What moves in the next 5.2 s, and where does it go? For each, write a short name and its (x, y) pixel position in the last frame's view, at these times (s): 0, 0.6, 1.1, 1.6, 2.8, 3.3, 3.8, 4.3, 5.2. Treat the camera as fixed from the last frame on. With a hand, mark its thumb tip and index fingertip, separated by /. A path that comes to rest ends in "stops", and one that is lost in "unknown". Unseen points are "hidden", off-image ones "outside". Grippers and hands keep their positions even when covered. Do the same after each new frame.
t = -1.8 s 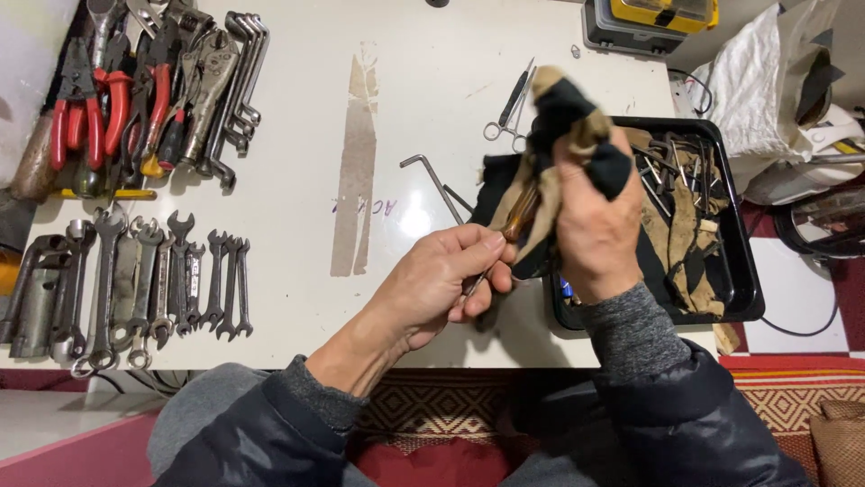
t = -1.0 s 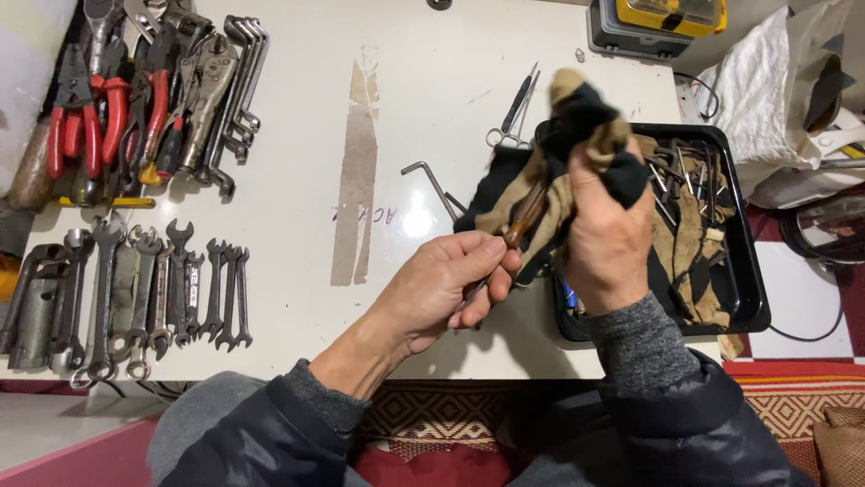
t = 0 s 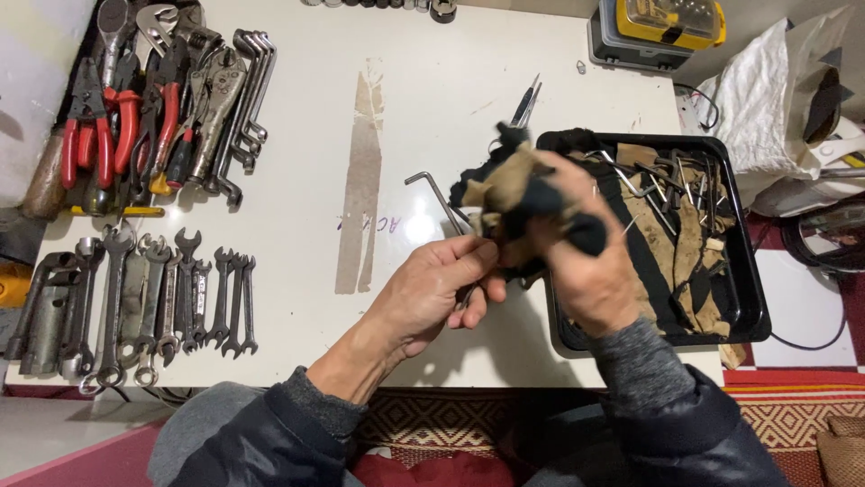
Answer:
amber-handled screwdriver: (506, 255) (516, 256) hidden hidden (497, 264) (457, 225) (411, 201) (415, 186) (503, 202)
black and tan striped rag: (520, 203) (570, 197) (535, 220) (540, 224) (524, 219) (527, 231) (511, 225) (522, 226) (510, 236)
left hand: (494, 247)/(508, 258) (512, 266)/(529, 283) (508, 265)/(502, 273) (514, 265)/(521, 297) (493, 244)/(500, 277) (465, 229)/(461, 207) (423, 198)/(385, 137) (384, 172)/(380, 184) (461, 204)/(494, 245)
right hand: (526, 213)/(524, 186) (585, 177)/(588, 146) (532, 212)/(540, 200) (544, 210)/(545, 204) (526, 213)/(527, 216) (559, 168)/(530, 170) (566, 185)/(517, 185) (612, 158)/(546, 155) (622, 196)/(496, 179)

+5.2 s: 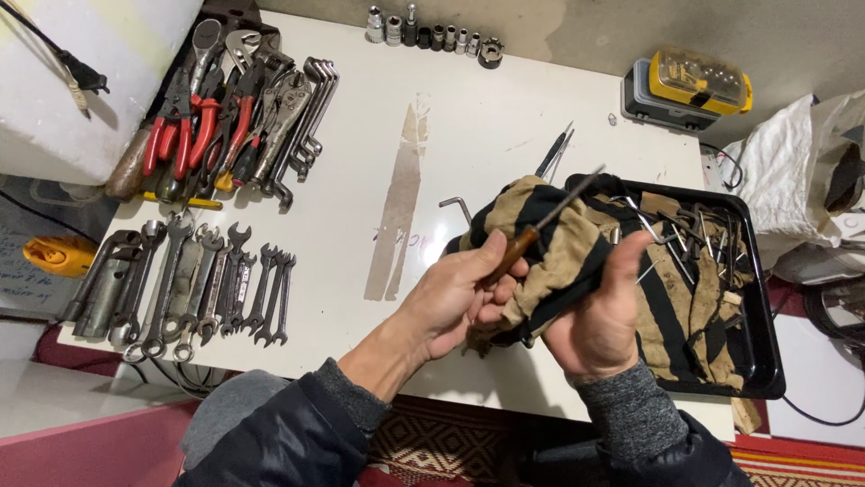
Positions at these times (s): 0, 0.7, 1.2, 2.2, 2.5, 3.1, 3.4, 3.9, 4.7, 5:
amber-handled screwdriver: (535, 230) (556, 228) (559, 227) (560, 233) (559, 228) (539, 220) (546, 218) (534, 233) (548, 231) (546, 224)
black and tan striped rag: (541, 260) (513, 255) (520, 259) (520, 257) (523, 257) (541, 258) (531, 258) (529, 252) (541, 251) (547, 251)
left hand: (497, 227)/(522, 269) (526, 262)/(526, 281) (518, 249)/(529, 294) (520, 262)/(503, 270) (523, 252)/(517, 297) (512, 242)/(524, 253) (517, 253)/(529, 266) (516, 257)/(526, 248) (519, 260)/(540, 256) (519, 263)/(525, 260)
right hand: (646, 234)/(533, 208) (543, 233)/(528, 242) (546, 244)/(537, 255) (539, 236)/(527, 242) (539, 241)/(529, 255) (561, 221)/(540, 241) (543, 235)/(533, 244) (542, 231)/(552, 227) (547, 224)/(566, 222) (566, 207)/(582, 214)

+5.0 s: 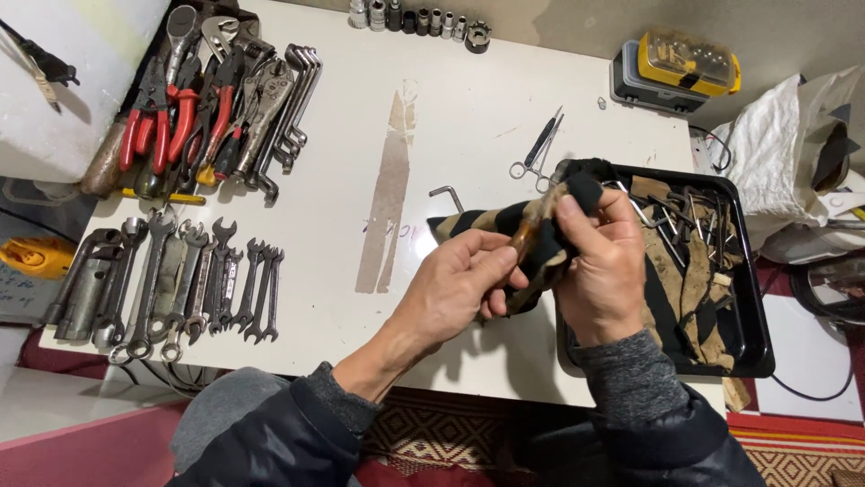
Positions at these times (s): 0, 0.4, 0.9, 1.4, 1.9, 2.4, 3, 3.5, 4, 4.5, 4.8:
amber-handled screwdriver: (537, 210) (520, 204) (527, 210) (528, 210) (523, 214) (496, 204) (498, 201) (511, 208) (496, 206) (503, 207) (504, 206)
black and tan striped rag: (538, 237) (506, 262) (531, 242) (520, 256) (523, 267) (502, 276) (496, 281) (515, 276) (504, 281) (506, 280) (504, 288)
left hand: (510, 250)/(516, 246) (490, 234)/(508, 241) (499, 240)/(517, 249) (501, 239)/(522, 244) (497, 237)/(519, 245) (482, 225)/(505, 234) (478, 223)/(496, 216) (491, 233)/(511, 218) (487, 225)/(495, 215) (493, 228)/(499, 219) (494, 224)/(505, 215)
right hand: (556, 191)/(572, 198) (490, 245)/(503, 236) (560, 204)/(569, 197) (531, 209)/(540, 203) (530, 215)/(538, 209) (497, 242)/(502, 232) (486, 257)/(493, 248) (516, 228)/(522, 219) (500, 245)/(504, 236) (508, 234)/(509, 222) (498, 242)/(503, 231)

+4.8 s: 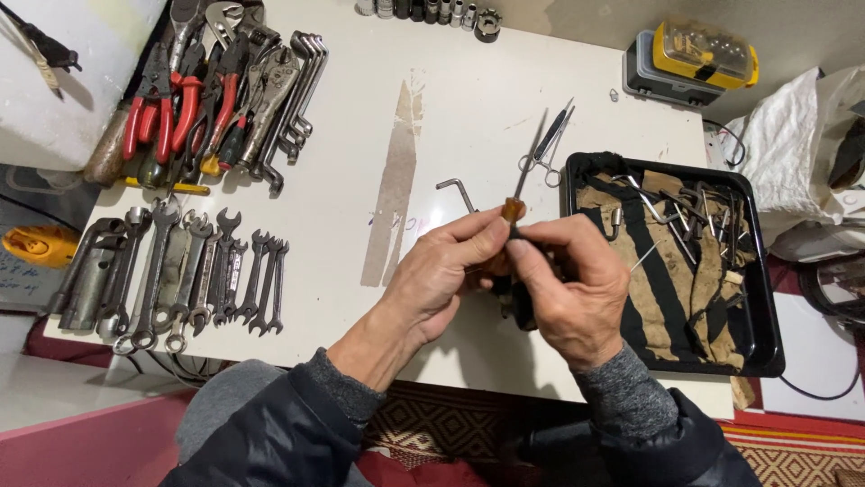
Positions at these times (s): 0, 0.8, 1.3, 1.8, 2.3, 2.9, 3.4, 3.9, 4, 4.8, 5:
black and tan striped rag: (515, 284) (517, 279) (510, 286) (509, 287) (525, 285) (531, 283) (531, 281) (515, 286) (520, 285) (532, 279) (518, 286)
left hand: (505, 219)/(516, 209) (505, 226)/(523, 219) (501, 224)/(511, 214) (495, 225)/(511, 212) (510, 235)/(522, 220) (508, 232)/(520, 216) (513, 234)/(529, 218) (505, 230)/(506, 209) (511, 234)/(512, 212) (516, 238)/(524, 216) (505, 232)/(513, 209)
right hand: (509, 238)/(515, 226) (518, 232)/(524, 220) (506, 241)/(510, 227) (509, 251)/(510, 239) (526, 234)/(533, 223) (532, 228)/(535, 218) (530, 228)/(534, 220) (513, 242)/(519, 231) (519, 236)/(526, 224) (529, 225)/(535, 214) (517, 239)/(525, 230)

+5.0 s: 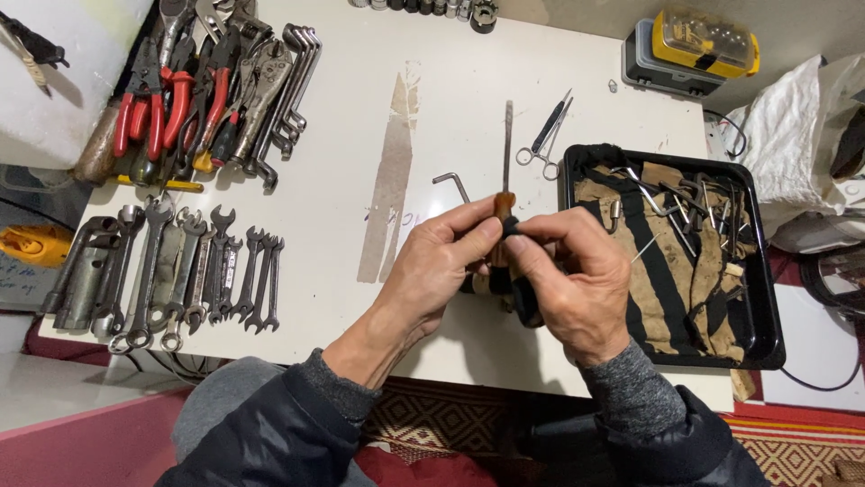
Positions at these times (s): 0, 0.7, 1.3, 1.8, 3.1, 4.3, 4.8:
amber-handled screwdriver: (506, 195) (503, 195) (508, 199) (477, 203) (470, 199) (471, 203) (501, 216)
black and tan striped rag: (514, 281) (513, 282) (537, 253) (501, 274) (494, 275) (493, 302) (484, 285)
left hand: (501, 226)/(509, 203) (504, 226)/(504, 200) (513, 226)/(516, 202) (496, 217)/(489, 213) (487, 208)/(477, 209) (484, 212)/(490, 223) (485, 230)/(507, 220)
right hand: (513, 234)/(521, 225) (510, 233)/(517, 225) (562, 195)/(570, 186) (508, 239)/(522, 225) (492, 255)/(505, 226) (532, 246)/(543, 230) (503, 235)/(507, 228)

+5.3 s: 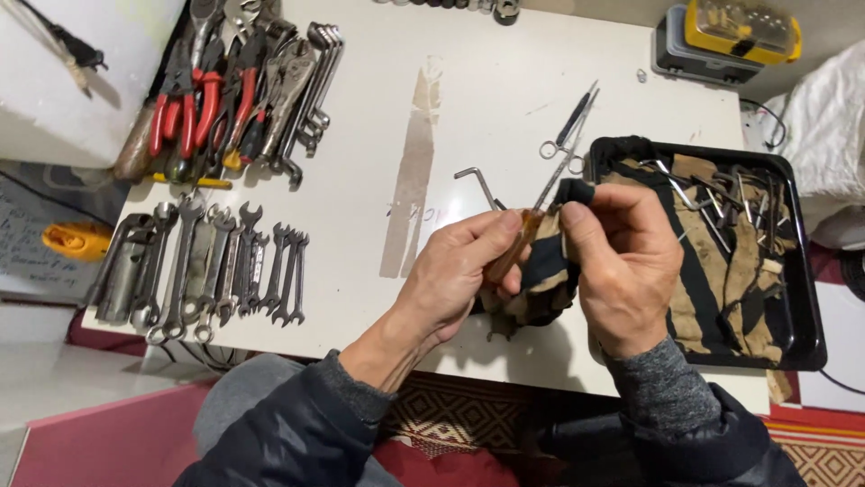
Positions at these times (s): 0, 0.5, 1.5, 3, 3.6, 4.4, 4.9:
black and tan striped rag: (541, 266) (540, 269) (529, 274) (522, 281) (518, 278) (525, 272) (525, 271)
left hand: (518, 216)/(529, 252) (508, 218)/(530, 223) (518, 221)/(528, 217) stops
right hand: (570, 209)/(585, 197) (557, 205)/(574, 181) (541, 214)/(541, 200) (533, 219)/(531, 209) (535, 219)/(534, 207) (542, 210)/(540, 198) (539, 212)/(537, 199)

